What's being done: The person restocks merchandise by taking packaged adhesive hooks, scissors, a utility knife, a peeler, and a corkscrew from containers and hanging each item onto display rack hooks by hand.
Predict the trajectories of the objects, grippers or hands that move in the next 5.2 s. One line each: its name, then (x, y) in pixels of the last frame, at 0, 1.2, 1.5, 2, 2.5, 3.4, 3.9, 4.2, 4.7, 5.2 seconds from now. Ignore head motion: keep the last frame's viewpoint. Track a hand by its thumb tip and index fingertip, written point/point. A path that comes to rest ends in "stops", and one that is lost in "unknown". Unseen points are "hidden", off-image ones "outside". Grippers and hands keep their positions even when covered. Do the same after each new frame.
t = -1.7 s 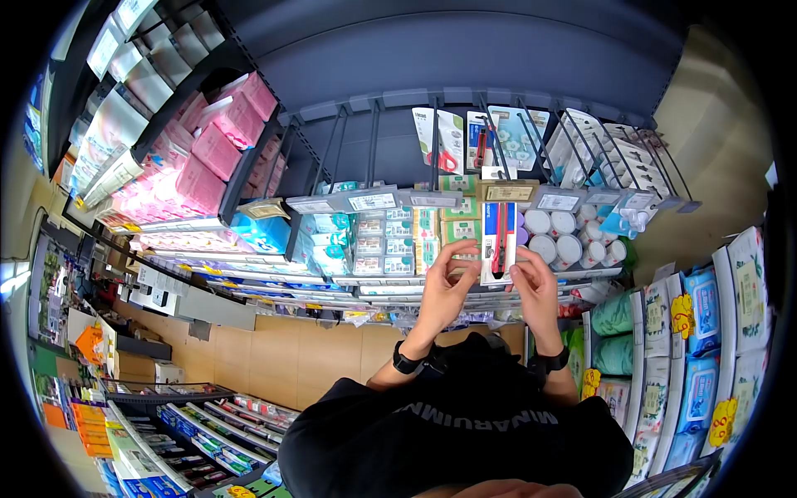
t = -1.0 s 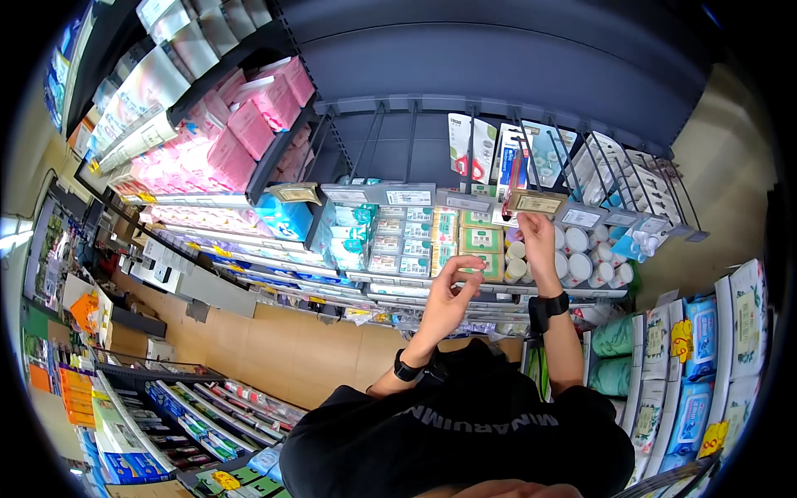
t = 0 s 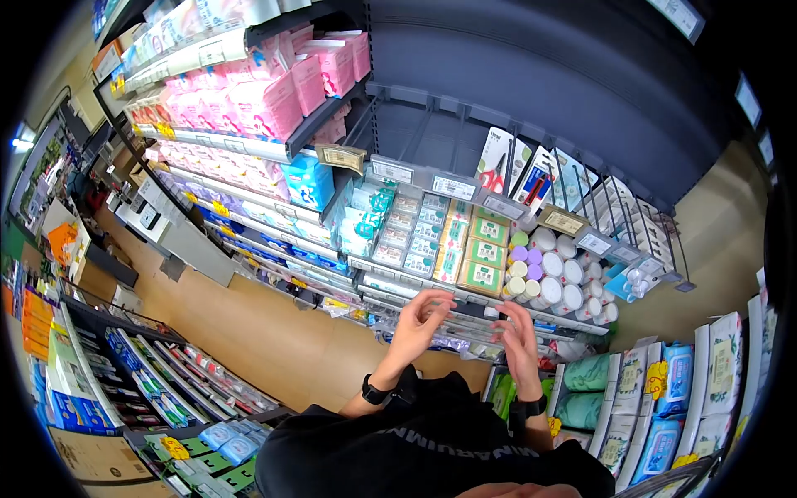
left hand: (447, 305)/(451, 296) (466, 497)/(469, 483) outside outside outside outside unknown
right hand: (504, 332)/(509, 303) outside/(521, 491) outside outside outside unknown

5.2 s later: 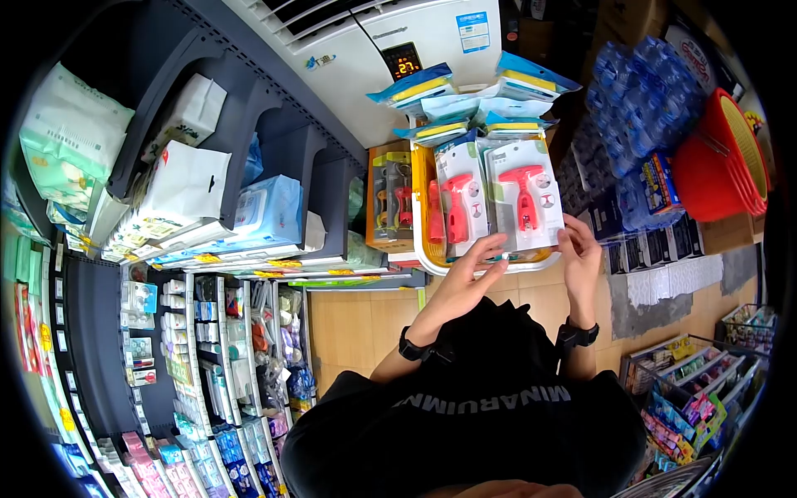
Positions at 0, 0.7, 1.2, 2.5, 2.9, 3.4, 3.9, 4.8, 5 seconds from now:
red peeler on white card: (523, 195) (436, 223) (291, 331) (260, 461) (263, 456) stops
left hand: (505, 265)/(503, 237) (415, 278)/(407, 256) (293, 383)/(285, 373) (273, 484)/(264, 472) (278, 477)/(270, 460) (275, 479)/(270, 472) (277, 483)/(273, 478) stops
right hand: (560, 232)/(559, 218) (500, 255)/(496, 237) (341, 337)/(329, 320) (278, 487)/(258, 457) (287, 485)/(269, 461) (275, 463)/(259, 454) stops

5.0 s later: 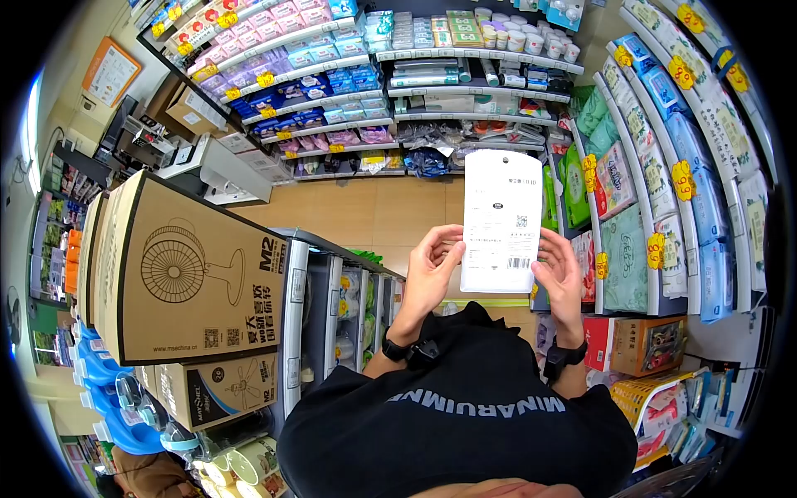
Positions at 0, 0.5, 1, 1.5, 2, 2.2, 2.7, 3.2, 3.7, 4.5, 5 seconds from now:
red peeler on white card: (502, 222) (502, 239) (501, 253) (501, 249) (477, 214) (455, 180) (429, 85) (410, 60) (386, 29) (375, 5) (374, 2)
left hand: (463, 244)/(463, 231) (479, 261)/(477, 240) (500, 274)/(488, 241) (481, 258)/(472, 239) (447, 222)/(445, 210) (429, 190)/(425, 180) (405, 92)/(401, 86) (391, 68)/(386, 66) (367, 36)/(364, 32) (354, 11)/(353, 8) (353, 8)/(353, 6)
right hand: (533, 264)/(541, 230) (522, 269)/(531, 242) (502, 278)/(501, 259) (533, 268)/(525, 256) (509, 238)/(507, 223) (492, 201)/(490, 186) (463, 99)/(458, 91) (440, 71)/(436, 66) (408, 34)/(408, 31) (393, 14)/(395, 11) (391, 12)/(394, 8)

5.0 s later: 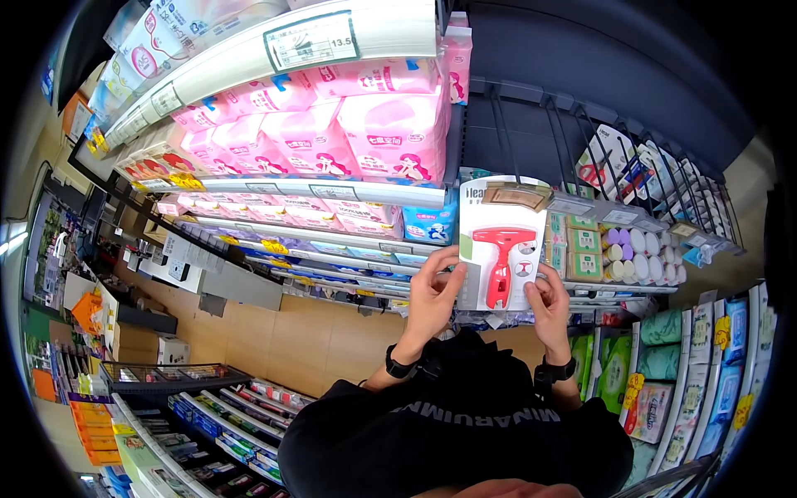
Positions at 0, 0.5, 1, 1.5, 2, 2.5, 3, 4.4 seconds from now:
red peeler on white card: (502, 245) (500, 247) (501, 239) (500, 207) (497, 164) (494, 146) (491, 138) (491, 138)
left hand: (463, 269)/(459, 249) (460, 270)/(457, 250) (464, 272)/(455, 242) (453, 270)/(447, 248) (446, 275)/(443, 255) (437, 278)/(428, 257) (461, 299)/(452, 279) (555, 487)/(554, 472)
right hand: (527, 287)/(531, 264) (524, 291)/(527, 269) (527, 281)/(530, 261) (526, 245)/(528, 225) (522, 206)/(524, 196) (515, 182)/(515, 178) (512, 193)/(521, 177) (588, 497)/(601, 473)

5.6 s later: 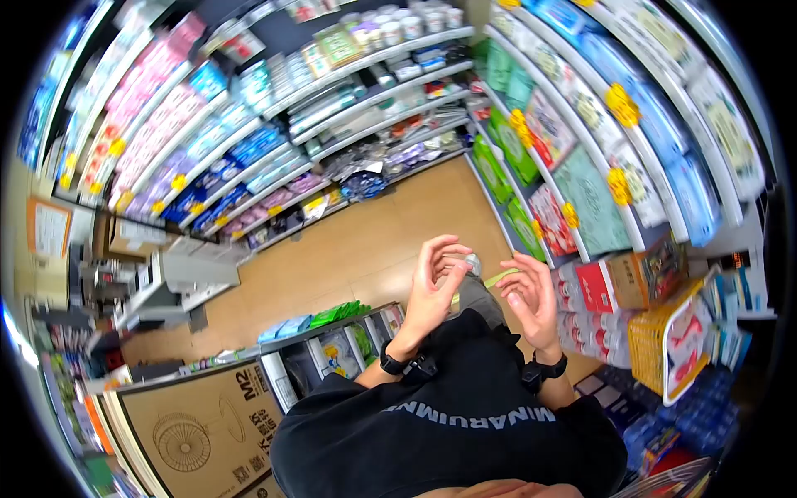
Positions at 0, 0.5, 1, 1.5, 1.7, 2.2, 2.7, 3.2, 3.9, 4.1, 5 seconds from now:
red corkscrew on grey-yellow card: hidden (661, 274) (661, 274) (661, 274) (661, 272) (661, 270) (655, 272) (615, 258) (487, 220) (445, 223) (441, 241)
left hand: (464, 265)/(455, 239) (602, 294)/(607, 274) (657, 292)/(660, 286) (669, 268)/(667, 262) (668, 268)/(664, 263) (668, 265)/(664, 262) (661, 265)/(656, 262) (615, 254)/(611, 254) (471, 245)/(470, 242) (424, 255)/(425, 251) (447, 268)/(435, 243)
right hand: (510, 295)/(519, 255) (619, 333)/(631, 313) (660, 334)/(667, 323) (680, 344)/(684, 334) (681, 344)/(685, 334) (680, 340)/(684, 331) (678, 326)/(683, 315) (637, 293)/(644, 275) (529, 249)/(522, 217) (487, 250)/(476, 219) (450, 282)/(441, 243)

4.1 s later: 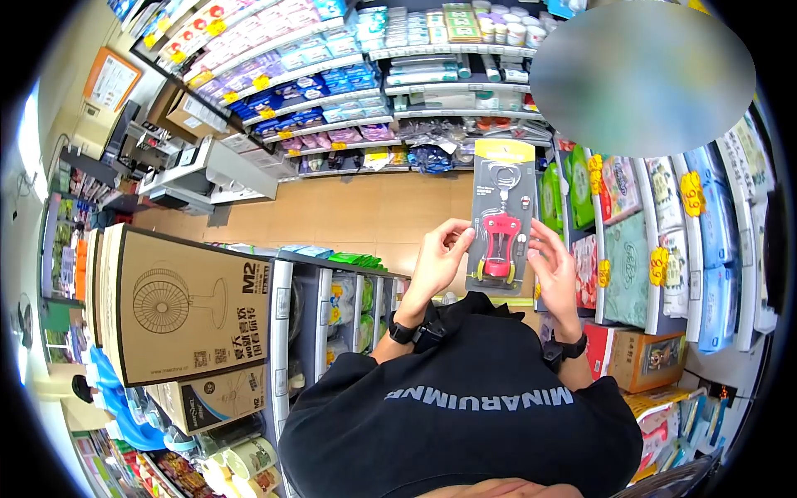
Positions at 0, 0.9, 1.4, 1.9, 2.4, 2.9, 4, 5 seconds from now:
red corkscrew on grey-yellow card: (501, 217) (491, 230) (480, 221) (478, 222) (477, 223) (476, 224) (479, 235) (459, 230)
left hand: (473, 233)/(474, 230) (489, 252)/(485, 229) (456, 235)/(457, 223) (444, 234)/(451, 222) (441, 231)/(450, 221) (438, 231)/(448, 222) (457, 249)/(465, 237) (455, 247)/(445, 232)
right hand: (530, 253)/(532, 222) (488, 265)/(492, 229) (497, 253)/(502, 229) (504, 253)/(505, 233) (503, 255)/(505, 233) (498, 259)/(503, 234) (483, 270)/(491, 243) (466, 273)/(467, 247)

